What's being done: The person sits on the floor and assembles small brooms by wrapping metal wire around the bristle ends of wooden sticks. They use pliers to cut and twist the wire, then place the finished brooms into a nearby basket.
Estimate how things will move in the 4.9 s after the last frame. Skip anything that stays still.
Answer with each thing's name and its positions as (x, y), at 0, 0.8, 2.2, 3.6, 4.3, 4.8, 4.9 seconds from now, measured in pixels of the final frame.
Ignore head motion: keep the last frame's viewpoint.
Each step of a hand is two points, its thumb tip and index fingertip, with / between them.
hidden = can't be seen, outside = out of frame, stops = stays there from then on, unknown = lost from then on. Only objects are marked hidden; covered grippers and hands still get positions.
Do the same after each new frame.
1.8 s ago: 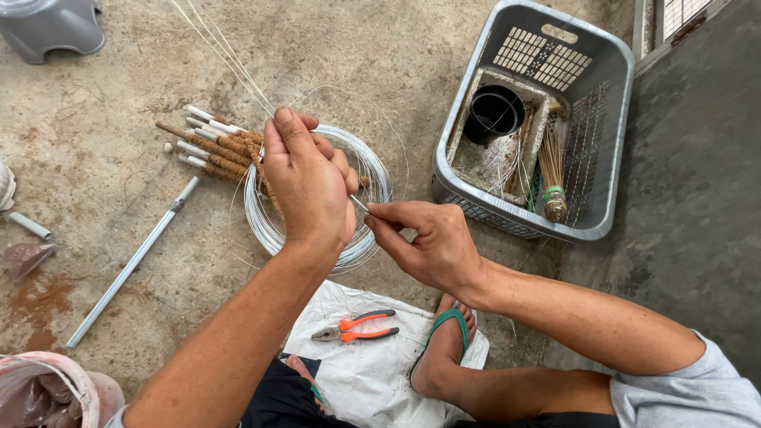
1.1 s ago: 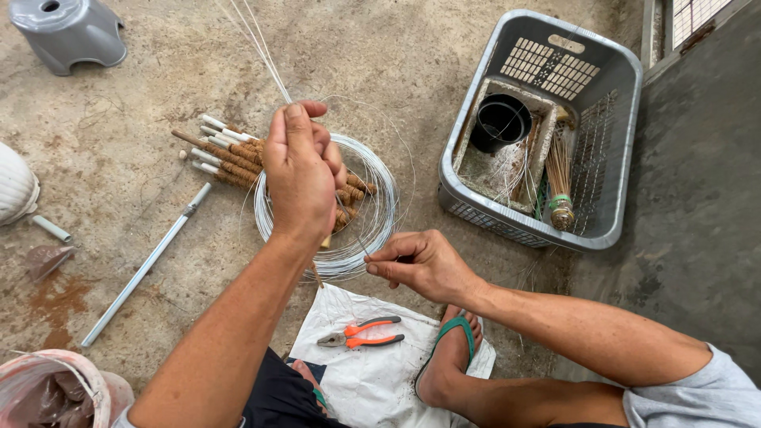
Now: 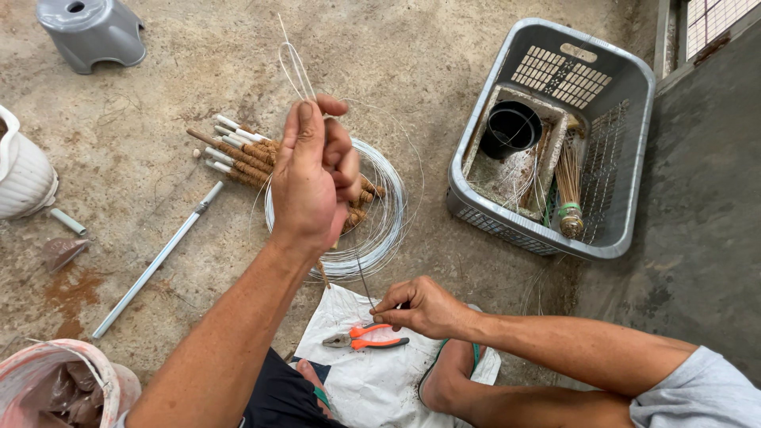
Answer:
thin silver wire piece: (353, 238) (354, 162) (407, 161) (438, 242) (444, 213) (441, 179) (443, 172)
left hand: (304, 108)/(340, 114) (331, 124)/(358, 129) (400, 178)/(408, 177) (430, 250)/(424, 253) (428, 223)/(434, 211) (429, 190)/(431, 181) (431, 186)/(433, 176)
right hand: (382, 319)/(376, 318) (381, 323)/(375, 322) (384, 312)/(372, 264) (449, 250)/(448, 242) (457, 225)/(465, 203) (474, 187)/(470, 173) (476, 176)/(472, 168)

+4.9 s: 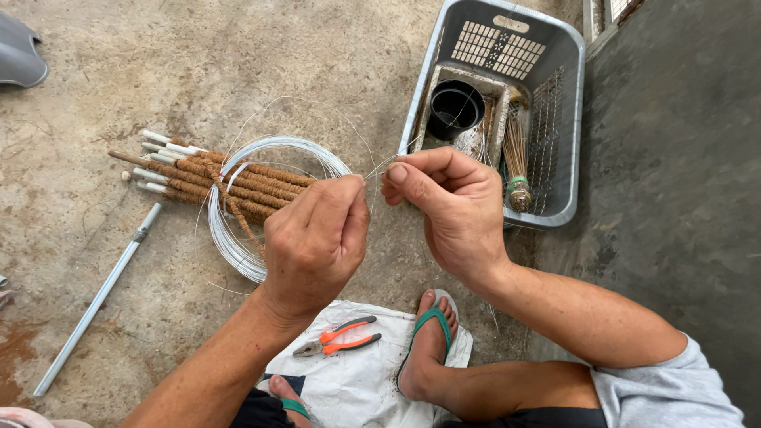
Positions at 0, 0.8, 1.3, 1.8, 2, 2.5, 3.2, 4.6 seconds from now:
thin silver wire piece: (371, 175) (372, 175) (369, 174) (372, 178) (373, 181) (377, 197) (387, 211) (397, 226)
left hand: (361, 190)/(359, 182) (364, 186)/(360, 178) (359, 186)/(359, 183) (362, 189)/(363, 192) (364, 191)/(364, 193) (367, 207)/(370, 198) (374, 221)/(377, 212) (381, 239)/(385, 226)
right hand: (406, 174)/(401, 165) (391, 188)/(372, 161) (389, 185)/(368, 149) (412, 185)/(418, 166) (393, 182)/(397, 170) (400, 203)/(391, 197) (396, 197)/(397, 181) (411, 213)/(410, 199)

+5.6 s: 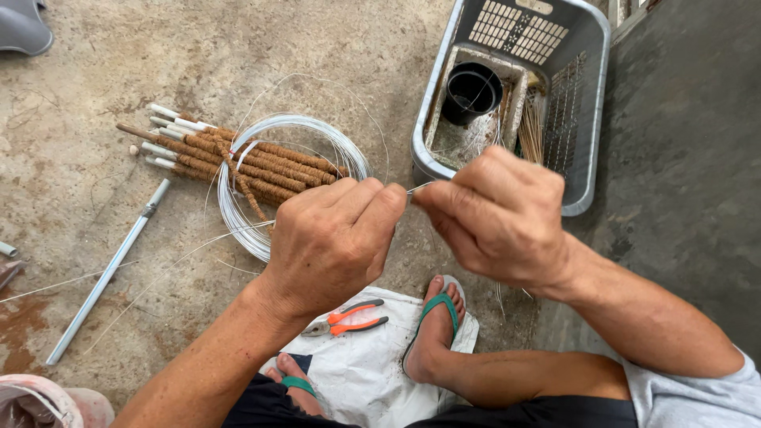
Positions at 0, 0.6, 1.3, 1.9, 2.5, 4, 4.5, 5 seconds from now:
thin silver wire piece: (409, 193) (419, 217) (401, 189) (405, 203) (410, 206) (413, 228) (389, 173) (391, 188)
left hand: (392, 208)/(395, 197) (399, 233)/(407, 223) (389, 203)/(391, 188) (389, 229)/(391, 220) (397, 217)/(395, 206) (393, 243)/(400, 230) (381, 183)/(376, 176) (375, 204)/(376, 197)
right hand: (425, 203)/(423, 189) (427, 212)/(425, 198) (409, 213)/(410, 201) (414, 209)/(414, 194) (431, 205)/(419, 189) (417, 221)/(409, 214) (393, 201)/(392, 192) (404, 193)/(407, 179)

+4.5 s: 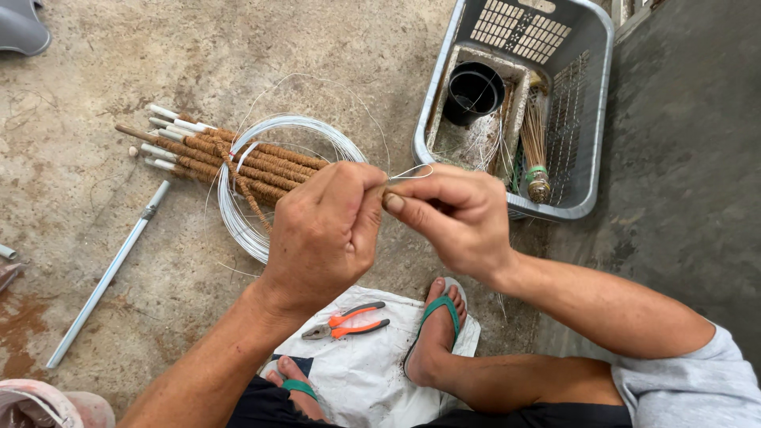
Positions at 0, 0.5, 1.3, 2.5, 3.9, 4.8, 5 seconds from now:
thin silver wire piece: (390, 180) (392, 195) (403, 218) (390, 182) (397, 209) stops
left hand: (382, 190)/(377, 184) (376, 211)/(376, 205) (385, 235)/(393, 219) (374, 205)/(378, 183) (381, 221)/(386, 208) (376, 232)/(386, 214) (379, 238)/(384, 222)
right hand: (394, 207)/(393, 198) (406, 200)/(408, 186) (412, 217)/(406, 207) (401, 199)/(403, 190) (426, 201)/(427, 177) (406, 220)/(406, 205) (409, 223)/(408, 210)

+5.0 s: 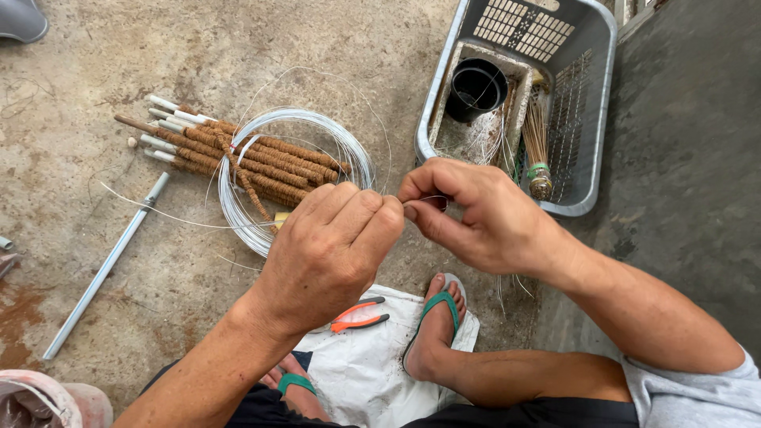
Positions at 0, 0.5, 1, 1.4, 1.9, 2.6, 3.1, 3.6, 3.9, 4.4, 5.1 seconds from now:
thin silver wire piece: (404, 203) (395, 199) (400, 212) (407, 214) (387, 194) (391, 200) (387, 197) (394, 204) (386, 201) (382, 210) (391, 209)
left hand: (385, 231)/(392, 214) (384, 209)/(382, 202) (390, 222)/(388, 213) (397, 227)/(395, 214) (380, 201)/(375, 194) (384, 213)/(381, 204) (375, 221)/(377, 205) (377, 227)/(382, 211) (376, 218)/(375, 207) (374, 219)/(376, 218) (379, 230)/(381, 216)
right hand: (415, 217)/(415, 203) (412, 203)/(406, 187) (406, 220)/(409, 198) (418, 216)/(420, 200) (402, 204)/(404, 183) (407, 205)/(398, 192) (394, 211)/(397, 191) (402, 217)/(401, 198) (407, 225)/(399, 192) (412, 211)/(397, 200) (403, 215)/(403, 204)

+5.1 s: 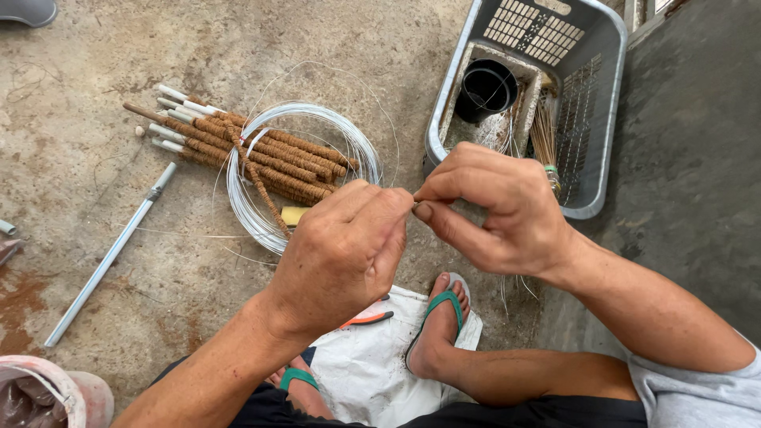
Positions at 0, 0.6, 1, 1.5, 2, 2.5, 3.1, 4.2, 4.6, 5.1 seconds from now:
thin silver wire piece: (414, 203) (376, 164) (332, 139) (340, 158) (382, 178) (375, 175) (381, 176) (452, 233) stops
orange-handled pliers: (354, 319) (354, 319) (345, 317) (344, 269) (446, 153) (450, 153) (460, 159) (491, 191) (488, 196) (480, 198)
left hand: (401, 224)/(405, 210) (358, 176)/(354, 178) (327, 145)/(328, 154) (335, 162)/(338, 170) (366, 189)/(372, 195) (356, 189)/(365, 183) (358, 188)/(370, 183) (436, 244)/(438, 245) (439, 244)/(441, 245) (444, 246)/(440, 242)
right hand: (424, 210)/(426, 199) (439, 126)/(404, 157) (362, 336)/(342, 302) (353, 287)/(342, 275) (425, 147)/(433, 118) (434, 156)/(439, 104) (434, 159)/(443, 110) (448, 172)/(475, 140) (451, 170)/(477, 147) (443, 175)/(468, 153)

